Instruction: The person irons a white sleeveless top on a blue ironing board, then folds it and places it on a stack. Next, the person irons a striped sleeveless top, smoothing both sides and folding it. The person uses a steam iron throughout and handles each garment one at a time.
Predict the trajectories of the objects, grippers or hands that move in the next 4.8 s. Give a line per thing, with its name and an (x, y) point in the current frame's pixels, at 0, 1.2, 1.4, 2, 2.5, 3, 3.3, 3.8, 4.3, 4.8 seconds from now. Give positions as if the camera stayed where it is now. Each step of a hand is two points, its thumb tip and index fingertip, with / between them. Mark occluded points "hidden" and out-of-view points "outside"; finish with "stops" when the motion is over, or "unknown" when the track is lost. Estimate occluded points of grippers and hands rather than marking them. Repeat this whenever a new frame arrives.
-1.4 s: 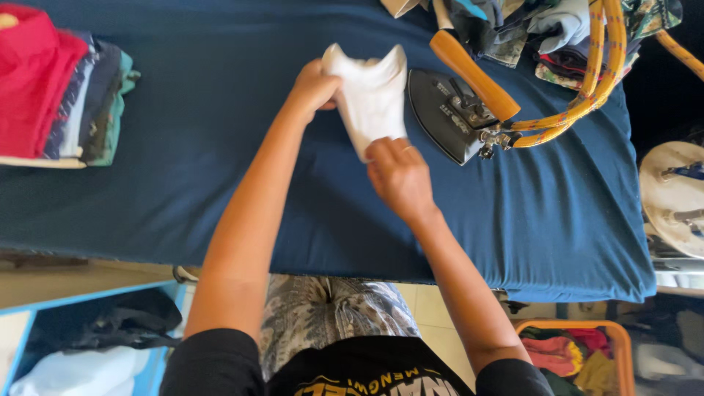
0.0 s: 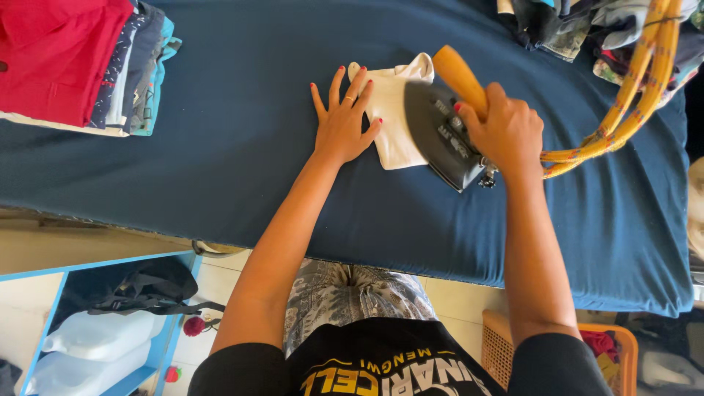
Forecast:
white sleeveless top: (394, 113) (394, 113) (394, 113) (394, 113) (395, 111) (311, 113) (296, 118) (184, 45) (16, 28) (52, 32)
steam iron with wooden handle: (451, 130) (416, 169) (434, 157) (505, 115) stops
left hand: (377, 121)/(367, 83) (364, 100)/(363, 65) (379, 116)/(376, 79) (369, 107)/(352, 101) (398, 135)/(382, 136) (304, 125)/(317, 113) (308, 131)/(318, 118) (209, 94)/(181, 56) (30, 82)/outside (128, 28)/outside
right hand: (457, 105)/(487, 105) (419, 153)/(449, 141) (441, 134)/(478, 134) (522, 96)/(558, 89) (429, 136)/(445, 104) (370, 133)/(369, 117) (369, 130)/(367, 120) (264, 24)/outside (92, 23)/outside (158, 54)/outside

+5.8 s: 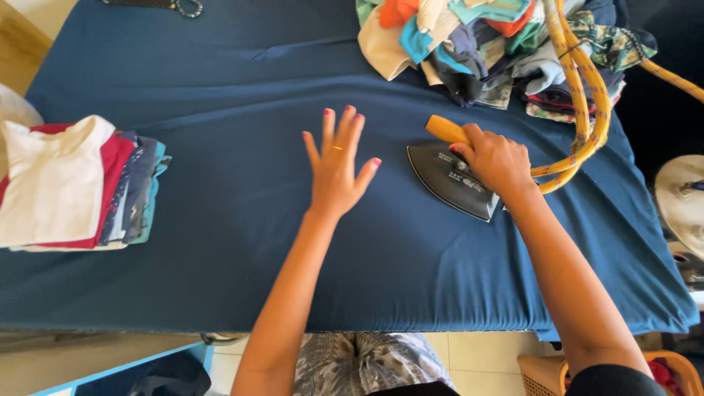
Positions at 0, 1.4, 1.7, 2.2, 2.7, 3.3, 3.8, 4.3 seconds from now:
steam iron with wooden handle: (460, 174) (503, 178) stops
teal, cream and grey striped shirt: hidden (394, 133) (361, 196) (336, 182) (303, 227) (292, 239) (301, 248) (313, 238)
blue-grey garment: (466, 49) (441, 122) (415, 165) (389, 178) (476, 249) (449, 212) (467, 154) (486, 88)
left hand: (376, 160)/(358, 115) (399, 166)/(373, 132) (356, 204)/(358, 188) (329, 216)/(321, 206) (204, 240)/(202, 230) (379, 280)/(368, 243) (343, 255)/(350, 246) (267, 214)/(258, 179)
right hand: (454, 147)/(470, 136) (370, 203)/(375, 197) (387, 277)/(376, 236) (414, 219)/(420, 216) (569, 257)/(566, 242) (440, 253)/(421, 210) unknown

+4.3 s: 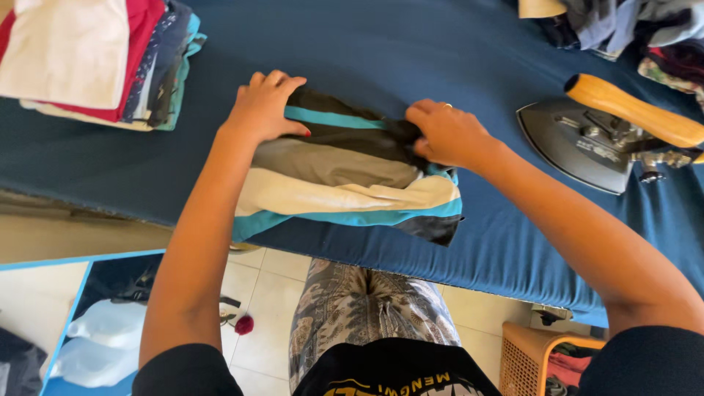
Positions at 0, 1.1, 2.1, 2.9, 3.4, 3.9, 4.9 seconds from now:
steam iron with wooden handle: (588, 137) (588, 137) (588, 137) (588, 137) (586, 140) (492, 82) (470, 69)
teal, cream and grey striped shirt: (343, 167) outside (381, 127) (379, 132) stops
right hand: (420, 140)/(415, 109) (644, 74)/(622, 40) (433, 224)/(443, 183) (440, 274)/(443, 228) (592, 127)/(632, 117) (526, 58)/(529, 58) (490, 27)/(491, 38)

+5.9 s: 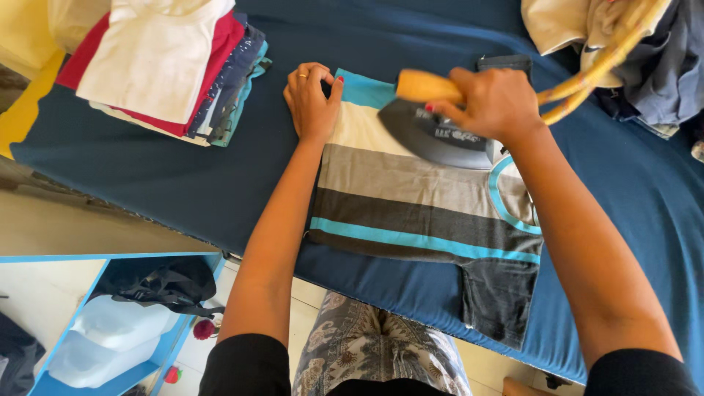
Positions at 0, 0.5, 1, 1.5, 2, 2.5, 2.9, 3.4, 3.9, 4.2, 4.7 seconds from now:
steam iron with wooden handle: (442, 126) (397, 113) (392, 127) (404, 179) (411, 226) (557, 259) (541, 294) (528, 303) (548, 203) (540, 215) (599, 226)
left hand: (342, 81)/(331, 83) (327, 71)/(324, 71) (313, 92)/(317, 89) (324, 159)/(314, 171) (327, 173)/(304, 181) (307, 174)/(291, 176) (297, 167)/(283, 168) (423, 165)/(409, 105) (424, 165)/(411, 114) (425, 165)/(412, 114) (428, 126)/(410, 106)
right hand: (430, 106)/(462, 92) (373, 84)/(407, 68) (366, 99)/(400, 85) (383, 153)/(424, 135) (394, 213)/(421, 189) (558, 243)/(588, 233) (550, 311)/(572, 283) (542, 311)/(570, 293) (558, 173)/(600, 188) (547, 189)/(590, 192) (611, 194)/(658, 211)

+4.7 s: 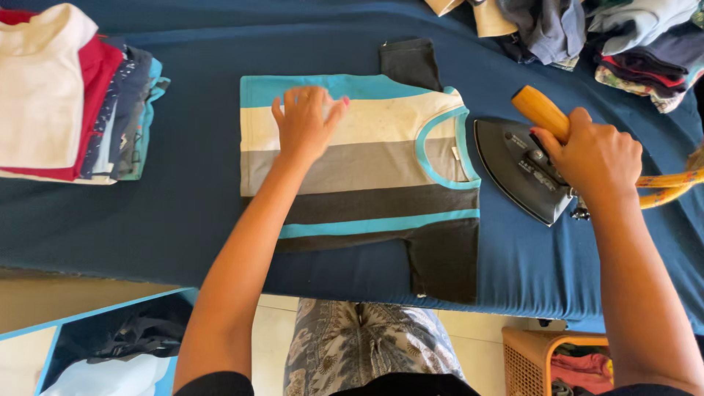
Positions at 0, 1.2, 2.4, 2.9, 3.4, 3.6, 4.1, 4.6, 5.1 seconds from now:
steam iron with wooden handle: (528, 165) (469, 112) (435, 73) (425, 88) (377, 95) (358, 115) (303, 103) (319, 149) (312, 142)
left hand: (351, 108)/(330, 92) (424, 27)/(421, 0) (252, 94)/(241, 101) (255, 93)/(247, 101) (249, 89)/(244, 98) (249, 88)/(245, 96) (225, 76)/(227, 76) (221, 75)/(227, 77) (258, 170)/(249, 182)
right hand: (532, 132)/(577, 137) (477, 73)/(511, 84) (443, 44)/(464, 34) (424, 66)/(454, 53) (369, 73)/(397, 55) (342, 88)/(369, 66) (277, 75)/(309, 54) (303, 136)/(317, 109) (284, 124)/(310, 100)

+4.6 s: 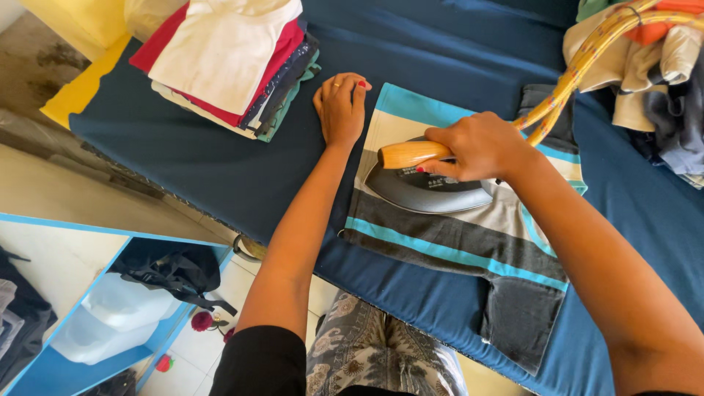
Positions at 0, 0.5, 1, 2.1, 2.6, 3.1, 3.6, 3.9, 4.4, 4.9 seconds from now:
steam iron with wooden handle: (427, 178) (423, 169) (430, 219) (569, 291) (565, 315) (567, 274) (552, 254) (568, 205) (570, 180) (559, 144)
left hand: (364, 82)/(367, 85) (361, 175)/(347, 183) (332, 193)/(325, 175) (356, 166)/(335, 155) (347, 162)/(330, 136) (454, 184)/(450, 139) (450, 188)/(449, 145) (450, 190)/(448, 145) (384, 131)/(389, 102) (383, 133)/(387, 108)
right hand: (420, 162)/(438, 142) (408, 145)/(435, 132) (415, 209)/(432, 183) (586, 290)/(602, 263) (582, 329)/(586, 291) (576, 247)/(624, 259) (558, 233)/(607, 237) (589, 163)/(631, 185) (596, 141)/(632, 159) (587, 98)/(625, 111)

